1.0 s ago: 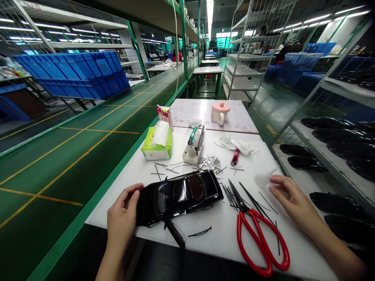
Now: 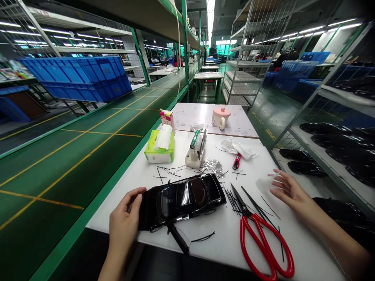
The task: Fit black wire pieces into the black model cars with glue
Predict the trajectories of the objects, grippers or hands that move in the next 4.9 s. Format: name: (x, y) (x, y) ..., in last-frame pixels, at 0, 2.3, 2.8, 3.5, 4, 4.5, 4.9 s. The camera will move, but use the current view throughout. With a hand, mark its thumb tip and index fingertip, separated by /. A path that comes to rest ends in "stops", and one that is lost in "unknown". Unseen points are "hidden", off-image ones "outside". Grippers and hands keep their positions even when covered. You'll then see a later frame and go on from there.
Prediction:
black model car: (180, 201) (180, 201) (180, 201) (177, 203) (172, 204) (166, 204) (168, 203)
translucent white glue bottle: (266, 185) (264, 187) (260, 198) (247, 237) (207, 230) (202, 228) (202, 226)

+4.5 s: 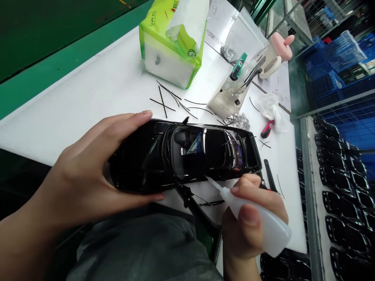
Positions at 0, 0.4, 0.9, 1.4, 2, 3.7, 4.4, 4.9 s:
black model car: (185, 155) (191, 155) (191, 157) (191, 157) (195, 159) hidden hidden hidden
translucent white glue bottle: (258, 219) (271, 221) (268, 221) (268, 221) (268, 221) hidden (297, 164) (302, 164)
left hand: (165, 190)/(151, 114) (164, 191)/(145, 108) (164, 191)/(148, 111) (164, 190)/(149, 111) (164, 188)/(149, 112) (163, 183)/(155, 115) (157, 179)/(157, 119) (156, 176)/(151, 113)
right hand: (244, 205)/(231, 198) (253, 203)/(237, 197) (249, 202)/(237, 200) stops

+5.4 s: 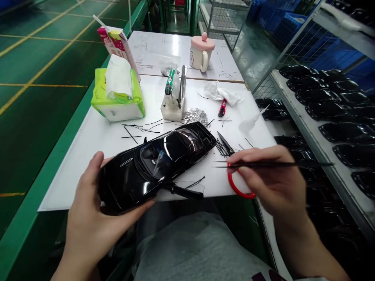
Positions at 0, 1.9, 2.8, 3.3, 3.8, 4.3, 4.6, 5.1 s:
black tweezers: (272, 165) (226, 172) (244, 175) (243, 175) (239, 176) (218, 181) stops
right hand: (241, 170)/(248, 162) (212, 175)/(220, 171) (222, 176)/(228, 171) (221, 176)/(227, 171) (218, 178)/(224, 175) (202, 182)/(200, 186) (200, 182)/(197, 184) (199, 180)/(197, 184)

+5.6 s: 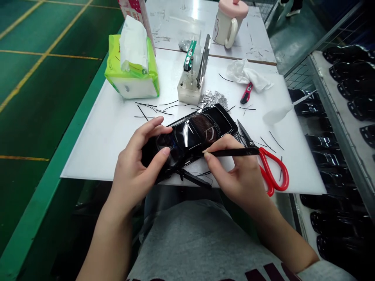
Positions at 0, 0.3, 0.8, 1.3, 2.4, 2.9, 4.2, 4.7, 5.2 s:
black model car: (187, 139) (186, 142) (182, 143) stops
black tweezers: (230, 153) (229, 156) (233, 160) (225, 155) (271, 167) (232, 170) (224, 182) (229, 194) (233, 195)
right hand: (210, 154)/(209, 162) (209, 158)/(208, 162) (211, 161)/(209, 162) (206, 159)/(202, 163) (228, 163)/(227, 164) (210, 167)/(205, 171) (207, 173)/(199, 181) (212, 178)/(203, 188) (216, 180)/(208, 186)

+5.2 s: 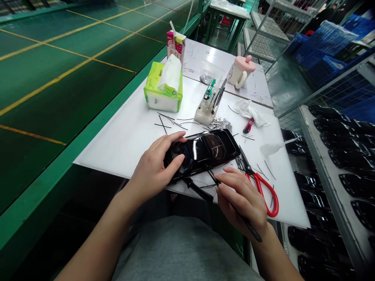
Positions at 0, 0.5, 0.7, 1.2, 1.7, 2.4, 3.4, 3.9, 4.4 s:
black model car: (196, 153) (195, 153) (196, 153) (196, 153) (196, 153) (196, 153) (194, 165) (193, 163) (191, 162)
black tweezers: (234, 205) (233, 204) (234, 205) (233, 205) (233, 205) (243, 211) hidden hidden (262, 150)
left hand: (184, 155)/(185, 134) (184, 154)/(186, 134) (184, 155)/(185, 134) (183, 154)/(185, 133) (183, 155)/(185, 134) (183, 153)/(185, 133) (172, 204)/(164, 151) unknown
right hand: (220, 191)/(214, 194) (220, 191)/(213, 195) (221, 190)/(215, 197) (222, 191)/(213, 197) (221, 191)/(214, 196) (228, 195)/(223, 202) unknown

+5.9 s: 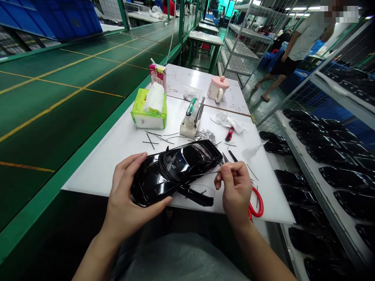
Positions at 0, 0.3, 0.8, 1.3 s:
thin dark wire stick: (200, 175) (202, 175) (214, 159) (190, 111)
left hand: (166, 189)/(147, 154) (166, 189)/(147, 155) (155, 189)/(145, 158) (160, 195)/(155, 162)
right hand: (224, 166)/(225, 177) (225, 167)/(226, 178) (229, 155)/(233, 164) (186, 112)/(189, 112)

